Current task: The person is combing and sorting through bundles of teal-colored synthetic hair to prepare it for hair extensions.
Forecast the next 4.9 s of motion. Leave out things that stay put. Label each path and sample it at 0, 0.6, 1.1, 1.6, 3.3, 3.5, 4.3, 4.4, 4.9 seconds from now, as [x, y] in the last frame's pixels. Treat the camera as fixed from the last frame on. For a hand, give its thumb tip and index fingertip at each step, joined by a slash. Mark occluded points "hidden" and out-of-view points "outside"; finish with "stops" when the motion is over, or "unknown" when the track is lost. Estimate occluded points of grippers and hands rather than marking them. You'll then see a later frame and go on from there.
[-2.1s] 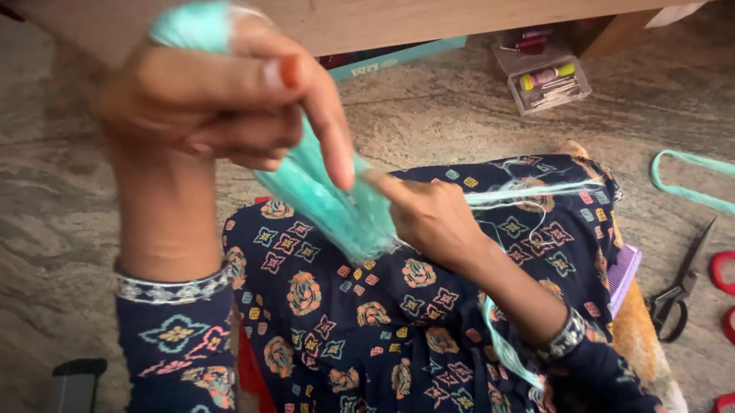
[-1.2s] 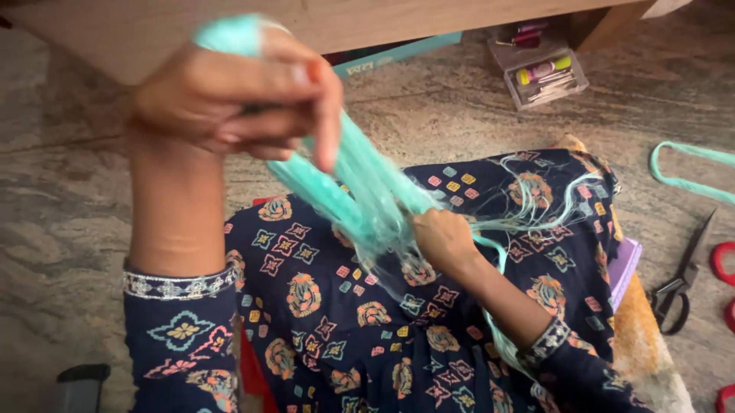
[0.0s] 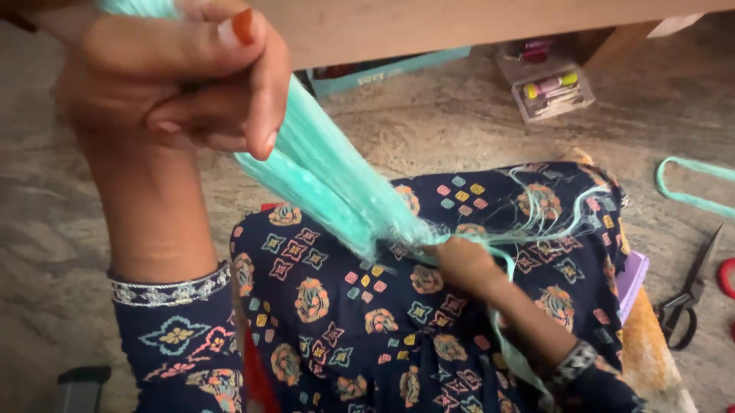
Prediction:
thick bundle of teal synthetic hair: [322, 172] [334, 190] [329, 188] [321, 186] [237, 149] [221, 157] [275, 165] [285, 165] [327, 174]
thin bundle of teal synthetic hair: [477, 241] [486, 230] [491, 240] [442, 252] [493, 259] [508, 255] [523, 240] [507, 243] [474, 250]
left hand: [243, 34]/[257, 139] [282, 104]/[288, 201] [289, 92]/[289, 182] [277, 80]/[271, 174] unknown
right hand: [443, 261]/[430, 253] [424, 222]/[406, 209] [424, 232]/[399, 220] [444, 249]/[429, 227] [518, 241]/[504, 219] [556, 203]/[558, 200] [451, 220]/[454, 205] [424, 227]/[420, 204] [400, 222]/[382, 186]

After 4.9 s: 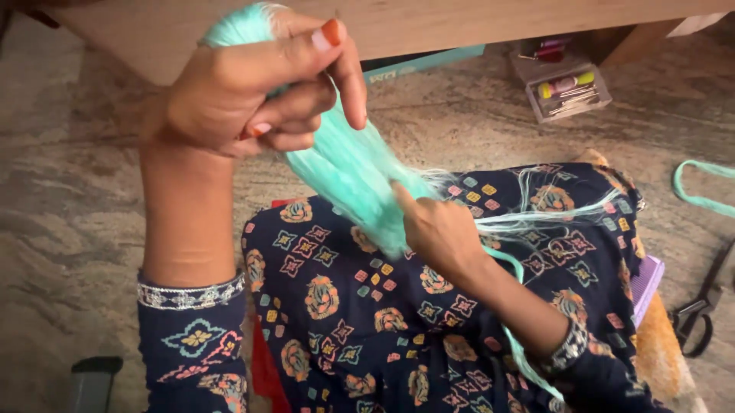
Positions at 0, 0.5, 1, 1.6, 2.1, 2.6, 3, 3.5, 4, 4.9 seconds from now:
thick bundle of teal synthetic hair: [345, 166] [333, 159] [294, 154] [323, 189] [329, 191] [319, 180] [313, 183] [304, 187] [310, 192] [320, 197]
thin bundle of teal synthetic hair: [488, 247] [500, 239] [481, 228] [488, 235] [491, 255] [484, 255] [484, 229] [465, 226] [451, 258] [467, 261]
left hand: [331, 32]/[352, 122] [318, 22]/[339, 97] outside/[251, 65] [244, 70]/[269, 168] [260, 68]/[289, 150] [231, 42]/[260, 114] [240, 62]/[268, 156] [229, 73]/[261, 167] [233, 72]/[262, 160] [289, 79]/[308, 162]
right hand: [414, 217]/[396, 181] [442, 211]/[419, 172] [456, 250]/[433, 218] [412, 219]/[380, 194] [438, 262]/[405, 229] [432, 276]/[409, 241] [395, 209]/[380, 185] [375, 194]/[374, 189] [383, 200]/[380, 194] [376, 229]/[367, 202]

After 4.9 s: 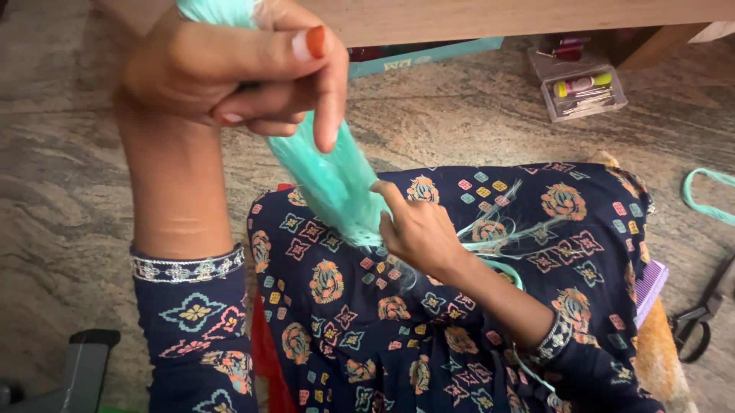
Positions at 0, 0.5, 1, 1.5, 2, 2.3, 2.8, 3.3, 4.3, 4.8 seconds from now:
thick bundle of teal synthetic hair: [333, 178] [333, 178] [333, 178] [319, 143] [308, 145] [324, 143] [331, 151] [344, 152] [328, 141] [328, 145]
thin bundle of teal synthetic hair: [477, 252] [469, 248] [477, 253] [488, 263] [459, 240] [487, 239] [497, 250] [490, 245] [492, 238] [494, 245]
left hand: [317, 43]/[329, 136] [311, 42]/[327, 136] [310, 43]/[326, 135] outside/[208, 45] outside/[143, 33] outside/[223, 30] outside/[329, 13] outside/[363, 20] outside/[347, 25] outside/[343, 29]
right hand: [385, 216]/[377, 187] [377, 213]/[370, 186] [386, 236]/[373, 205] [439, 261]/[417, 236] [447, 224]/[453, 201] [386, 187]/[392, 170] [421, 214]/[424, 210] [389, 169]/[390, 160] [395, 211]/[385, 195] [389, 182]/[391, 170]

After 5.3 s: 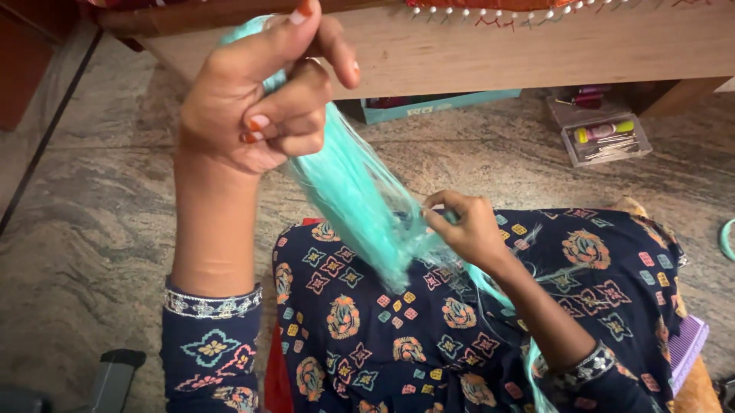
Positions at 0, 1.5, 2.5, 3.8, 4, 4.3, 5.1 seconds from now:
thick bundle of teal synthetic hair: [345, 184] [324, 195] [305, 287] [288, 279] [301, 281] [291, 288] [329, 263]
thin bundle of teal synthetic hair: [485, 281] [479, 275] [461, 280] [549, 245] [533, 242] [513, 251] [441, 264]
left hand: [301, 6]/[344, 80] [255, 75]/[294, 127] [183, 305]/[204, 328] [123, 250]/[146, 250] [155, 244]/[175, 242] [161, 236]/[186, 237] [283, 263]/[298, 259]
right hand: [428, 216]/[428, 209] [422, 221]/[422, 224] [409, 264]/[397, 248] [588, 189]/[597, 192] [546, 209]/[551, 205] [441, 243]/[438, 235] [370, 279]/[369, 274]

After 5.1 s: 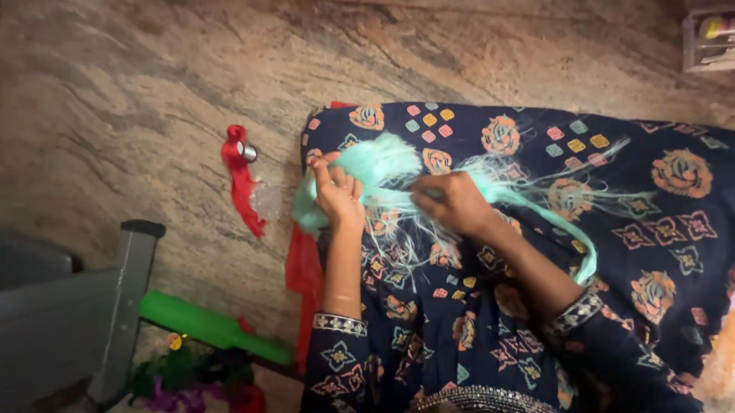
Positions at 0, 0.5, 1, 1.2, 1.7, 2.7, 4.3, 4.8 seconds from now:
thick bundle of teal synthetic hair: [367, 170] [370, 170] [370, 168] [371, 170] [372, 171] [358, 200] [370, 187] [360, 174]
thin bundle of teal synthetic hair: [505, 193] [505, 196] [502, 194] [507, 197] [509, 197] [650, 191] [719, 228] [724, 237]
left hand: [311, 161]/[329, 159] [316, 163]/[337, 162] [313, 163]/[335, 161] [313, 162]/[336, 161] [316, 163]/[339, 162] [192, 151]/[226, 143] [433, 139]/[431, 136] [399, 129]/[405, 134]
right hand: [415, 196]/[414, 190] [403, 195]/[404, 190] [407, 198]/[409, 190] [419, 190]/[418, 187] [411, 190]/[410, 185] outside outside outside

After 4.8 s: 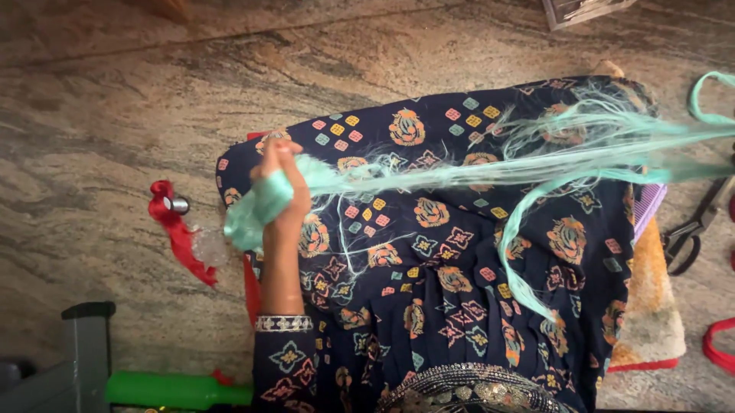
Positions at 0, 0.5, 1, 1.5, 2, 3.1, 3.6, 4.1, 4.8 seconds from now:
thick bundle of teal synthetic hair: [276, 195] [309, 193] stops
thin bundle of teal synthetic hair: [614, 161] [598, 148] [555, 172] [547, 173] [551, 177] [529, 171] [521, 174] stops
left hand: [287, 145]/[296, 147] [415, 166]/[414, 166] [426, 175]/[421, 177] [426, 179]/[420, 173] [415, 170]/[413, 169] [424, 185]/[420, 182] [419, 177]/[419, 177] [405, 163]/[405, 163] [414, 181]/[418, 174]
right hand: [694, 115]/[701, 120] [542, 159]/[550, 147] [452, 181]/[450, 175] [445, 175]/[449, 170] [453, 169]/[455, 164] [433, 175]/[434, 176] [426, 181]/[427, 184] [423, 193]/[422, 192] [430, 179]/[430, 179]

